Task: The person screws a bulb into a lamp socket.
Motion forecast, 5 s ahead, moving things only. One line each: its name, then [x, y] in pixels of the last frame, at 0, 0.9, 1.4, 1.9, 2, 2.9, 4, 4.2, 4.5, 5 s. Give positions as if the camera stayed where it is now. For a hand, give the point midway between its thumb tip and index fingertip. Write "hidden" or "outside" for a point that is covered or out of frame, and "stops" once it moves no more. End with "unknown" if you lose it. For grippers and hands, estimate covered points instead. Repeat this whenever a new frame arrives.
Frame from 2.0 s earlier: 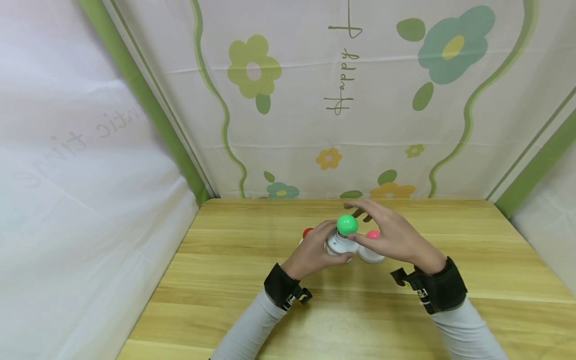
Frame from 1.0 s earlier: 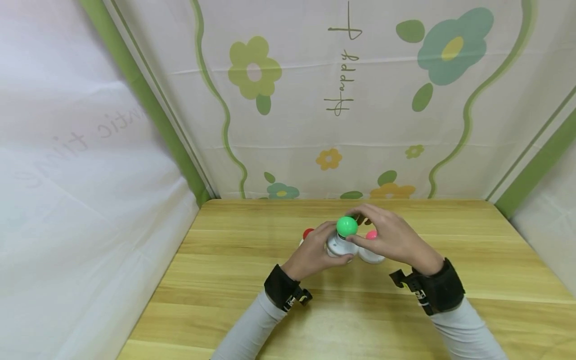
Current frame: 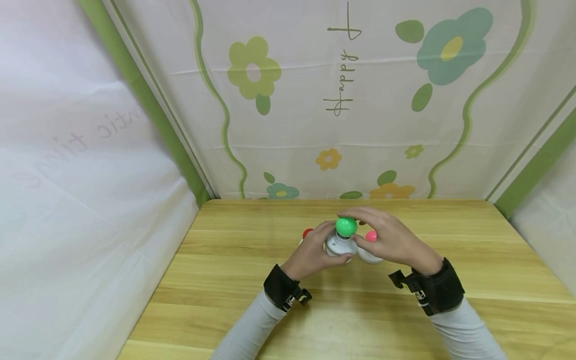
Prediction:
left hand: [351, 244] [352, 244] [351, 242] [351, 243] [351, 243] [353, 245] [353, 239] [351, 238] [347, 235] [344, 231]

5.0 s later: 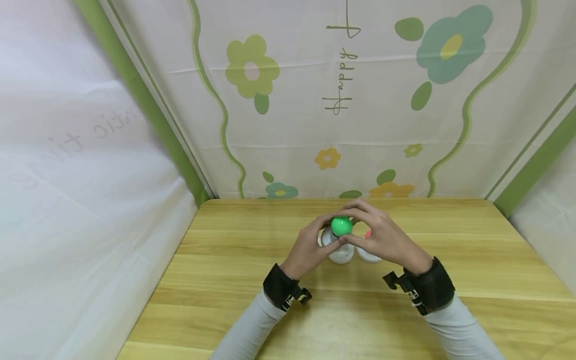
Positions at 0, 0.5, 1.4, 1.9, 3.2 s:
green light bulb: [341, 226] [338, 226] [302, 218] [288, 221] [282, 236]
white lamp socket: [332, 238] [329, 237] [301, 231] [289, 232] [285, 246]
left hand: [344, 230] [342, 231] [304, 222] [291, 224] [285, 239]
right hand: [340, 231] [339, 231] [351, 230] [357, 228] [358, 233]

